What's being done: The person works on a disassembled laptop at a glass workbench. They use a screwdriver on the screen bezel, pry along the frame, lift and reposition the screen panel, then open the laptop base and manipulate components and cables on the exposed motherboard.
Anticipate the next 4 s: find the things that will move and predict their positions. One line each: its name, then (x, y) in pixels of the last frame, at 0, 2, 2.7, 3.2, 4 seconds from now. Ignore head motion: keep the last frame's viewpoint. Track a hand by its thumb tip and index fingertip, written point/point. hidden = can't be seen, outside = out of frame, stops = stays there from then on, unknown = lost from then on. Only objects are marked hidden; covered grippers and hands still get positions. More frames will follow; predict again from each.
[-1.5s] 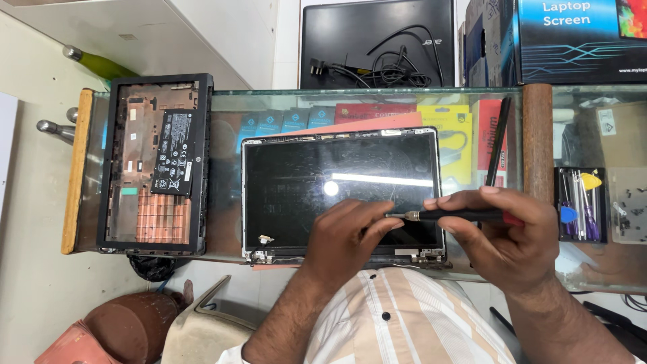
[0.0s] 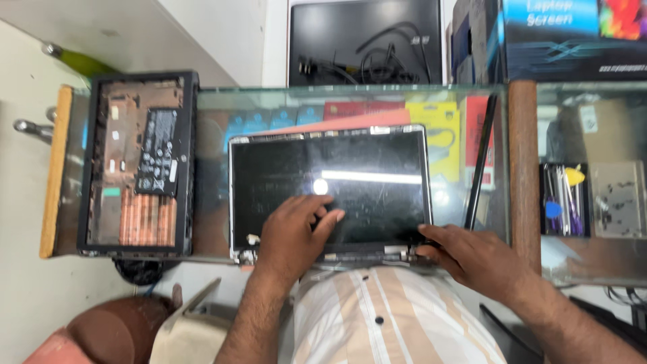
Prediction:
red and black screwdriver: (435, 242) hidden hidden outside outside
left hand: (339, 217)/(329, 202) (347, 196)/(336, 184) (346, 199)/(337, 183) (333, 205)/(321, 190) (347, 209)/(339, 190)
right hand: (425, 255)/(421, 229) (391, 228)/(393, 204) (404, 239)/(407, 212) outside outside

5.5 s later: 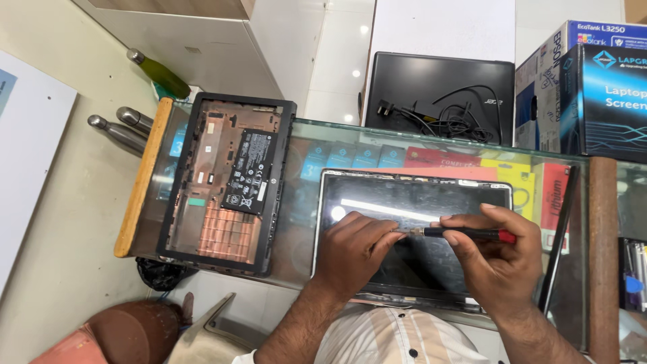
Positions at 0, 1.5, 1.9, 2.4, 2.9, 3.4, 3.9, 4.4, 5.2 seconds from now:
red and black screwdriver: (460, 234) (357, 165) (356, 165) (358, 164) (347, 158) (354, 162) (352, 164) (356, 163) (367, 156)
left hand: (399, 236)/(393, 227) (344, 219)/(334, 179) (344, 220)/(333, 181) (344, 221)/(334, 180) (343, 222)/(332, 180) (341, 224)/(331, 180) (340, 226)/(330, 180) (340, 228)/(329, 181) (333, 219)/(320, 181)
right hand: (454, 235)/(486, 207) (357, 170)/(363, 137) (352, 169)/(360, 139) (348, 167)/(359, 142) (339, 161)/(340, 129) (345, 163)/(352, 138) (343, 164)/(346, 138) (346, 163)/(358, 142) (356, 154)/(374, 139)

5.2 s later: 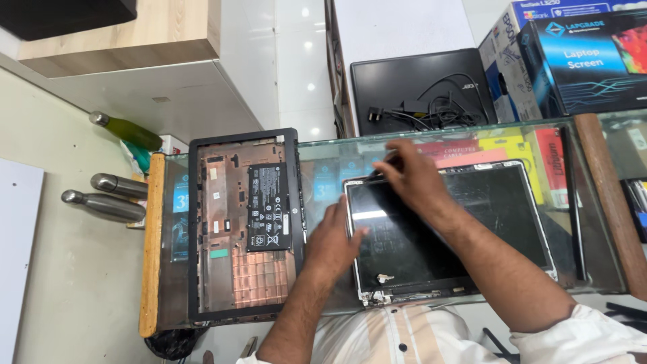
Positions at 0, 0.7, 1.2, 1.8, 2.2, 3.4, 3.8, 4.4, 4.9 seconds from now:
red and black screwdriver: (386, 161) (573, 215) (580, 213) (582, 216) (584, 219) (584, 219) (584, 219) (584, 219) hidden
black screen bezel frame: (247, 224) (245, 226) (317, 168) (455, 196) (448, 216) (444, 222) (438, 223) (436, 227) (448, 227)
left hand: (363, 230)/(339, 196) (308, 246)/(284, 225) (366, 255)/(358, 221) (414, 257)/(409, 229) (383, 280)/(374, 279) (355, 284)/(337, 264) (359, 286)/(344, 259) (353, 300)/(331, 251) (356, 249)/(328, 222)
right hand: (375, 161)/(389, 144) (560, 216)/(567, 212) (572, 193)/(571, 183) (530, 218)/(529, 207) (526, 245)/(529, 238) (535, 258)/(531, 210) (535, 260)/(522, 218) (534, 245)/(521, 224) (525, 181)/(524, 161)

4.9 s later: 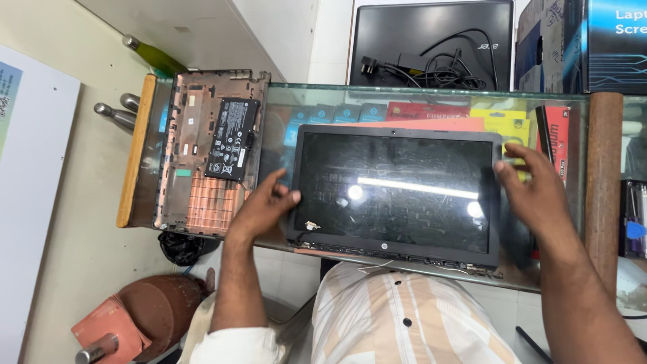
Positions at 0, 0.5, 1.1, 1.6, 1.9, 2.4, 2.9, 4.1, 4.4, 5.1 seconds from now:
left hand: (300, 196)/(285, 166) (382, 123)/(374, 125) (379, 135)/(375, 134) (384, 137)/(378, 137) (375, 136)/(376, 131) (376, 137)/(377, 131) (373, 146)/(379, 135) (375, 140)/(376, 140) (379, 143)/(376, 143) (339, 136)/(334, 137)
right hand: (493, 161)/(503, 139) (411, 122)/(418, 120) (398, 136)/(406, 133) (397, 137)/(401, 132) (406, 137)/(407, 129) (399, 135)/(409, 132) (406, 148)/(408, 133) (405, 138)/(408, 140) (404, 141)/(407, 141) (398, 136)/(403, 139)

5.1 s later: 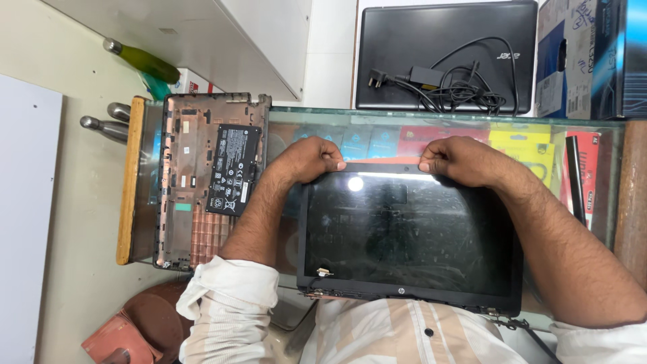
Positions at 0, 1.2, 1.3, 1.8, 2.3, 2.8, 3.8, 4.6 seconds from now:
left hand: (349, 166)/(343, 164) (328, 160)/(325, 161) (324, 158)/(324, 160) (317, 154)/(319, 160) (311, 170)/(312, 180) (310, 212)/(310, 218) (302, 249)/(308, 252) (296, 266)/(305, 262)
right hand: (413, 167)/(417, 167) (490, 162)/(492, 167) (491, 162)/(492, 165) (501, 162)/(497, 172) (504, 179)/(502, 194) (505, 215)/(501, 221) (511, 263)/(508, 264) (544, 271)/(536, 252)

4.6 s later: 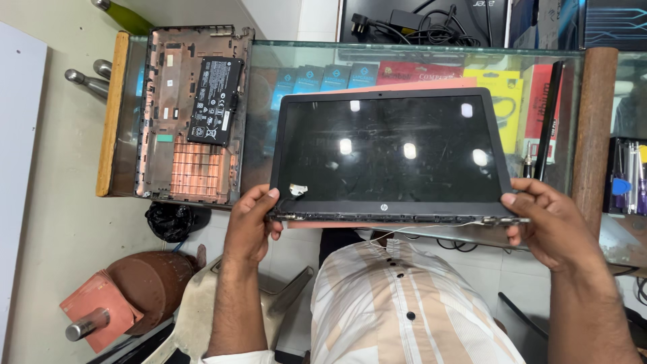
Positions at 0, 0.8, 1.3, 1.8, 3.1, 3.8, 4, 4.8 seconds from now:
left hand: (273, 190)/(282, 190) (329, 209)/(322, 201) (340, 209)/(339, 205) (368, 205)/(372, 203) (332, 209)/(340, 211) (369, 205)/(381, 207) (364, 203)/(380, 207) (354, 206)/(355, 200)
right hand: (510, 196)/(505, 183) (462, 197)/(453, 201) (457, 195)/(450, 197) (426, 201)/(418, 206) (465, 201)/(453, 206) (435, 203)/(428, 208) (431, 202)/(425, 209) (429, 201)/(420, 208)

